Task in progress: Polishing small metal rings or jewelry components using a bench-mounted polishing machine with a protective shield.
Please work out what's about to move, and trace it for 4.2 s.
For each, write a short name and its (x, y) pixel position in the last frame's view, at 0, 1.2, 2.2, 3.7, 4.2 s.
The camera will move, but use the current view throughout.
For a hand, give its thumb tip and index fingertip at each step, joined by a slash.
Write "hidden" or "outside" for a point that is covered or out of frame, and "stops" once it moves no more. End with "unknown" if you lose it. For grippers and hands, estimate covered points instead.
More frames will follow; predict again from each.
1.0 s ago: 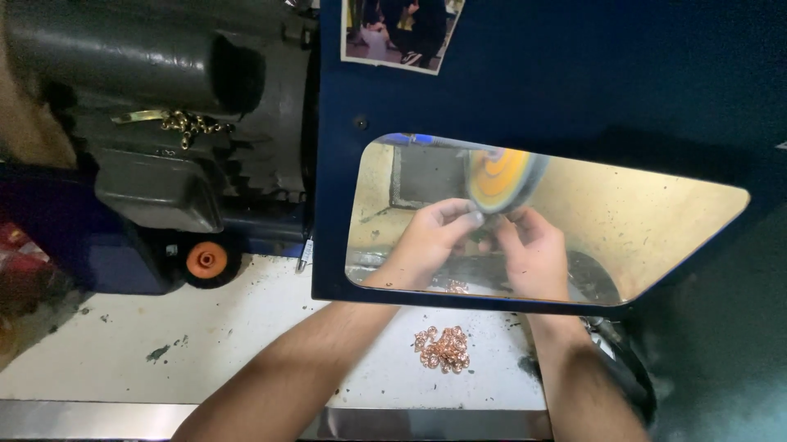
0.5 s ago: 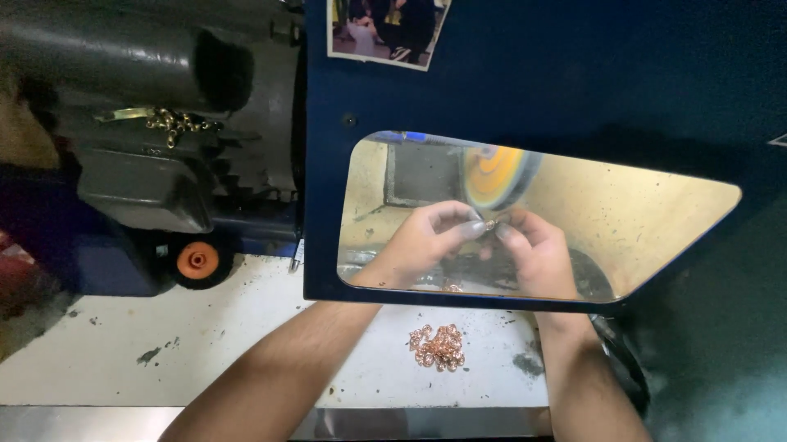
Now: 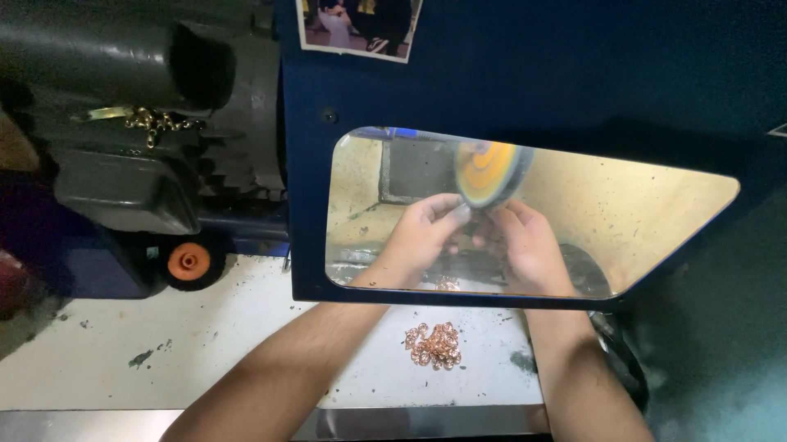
small metal jewelry piece: (478, 211) (484, 232) (476, 212) (473, 235) (473, 234)
left hand: (473, 209)/(478, 203) (476, 232)/(482, 229) (475, 210)/(476, 208) (472, 245)/(479, 222) (472, 236)/(475, 219)
right hand: (491, 205)/(473, 213) (488, 242)/(481, 234) (474, 223)/(478, 225) (470, 249)/(464, 239) (471, 244)/(467, 236)

